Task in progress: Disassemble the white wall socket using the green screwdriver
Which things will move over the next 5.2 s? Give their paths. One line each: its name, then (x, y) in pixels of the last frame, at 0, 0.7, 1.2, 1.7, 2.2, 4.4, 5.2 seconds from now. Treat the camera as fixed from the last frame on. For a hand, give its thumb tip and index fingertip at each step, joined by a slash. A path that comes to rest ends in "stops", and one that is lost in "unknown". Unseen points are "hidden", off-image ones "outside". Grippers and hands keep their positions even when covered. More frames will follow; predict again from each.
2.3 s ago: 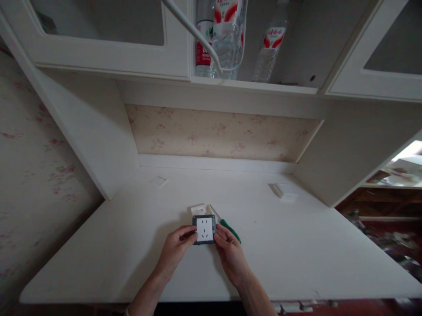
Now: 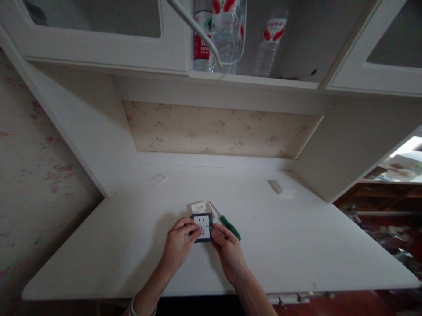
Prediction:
white socket module with dark frame: (202, 227) (201, 229) (195, 223) (180, 214) (172, 209) (165, 173) (155, 174)
small metal screw: (209, 226) (208, 229) (201, 222) (182, 212) (173, 207) (142, 194) (145, 192)
left hand: (202, 230)/(202, 229) (208, 229)/(210, 227) (200, 224)/(204, 222) (183, 213)/(185, 212) (174, 208)/(177, 207) (146, 194)/(149, 194) (147, 194)/(148, 194)
right hand: (213, 233)/(214, 226) (211, 233)/(210, 228) (203, 227)/(201, 222) (189, 217)/(184, 213) (180, 210)/(175, 206) (164, 172)/(166, 171) (154, 180)/(154, 177)

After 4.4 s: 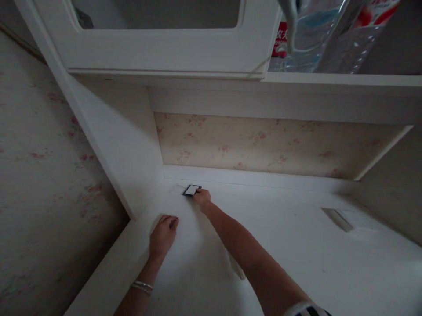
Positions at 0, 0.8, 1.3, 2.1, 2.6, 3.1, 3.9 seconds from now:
white socket module with dark frame: (192, 190) (182, 191) (179, 191) (167, 195) stops
white socket back box: (237, 266) (237, 266) (237, 266) (237, 266) (237, 266) (250, 245) (196, 187)
small metal screw: (173, 223) (176, 220) (176, 221) (176, 220) (176, 224) (181, 228) hidden
left hand: (176, 220)/(178, 220) (177, 220)/(177, 219) (177, 220)/(177, 218) (176, 221)/(177, 218) (176, 222)/(177, 218) (249, 262)/(251, 264) (192, 195)/(193, 191)
right hand: (193, 190)/(195, 190) (182, 201)/(182, 196) (178, 204)/(179, 196) (171, 210)/(169, 201) (276, 247)/(269, 241) (305, 298)/(295, 281) (302, 290)/(296, 279)

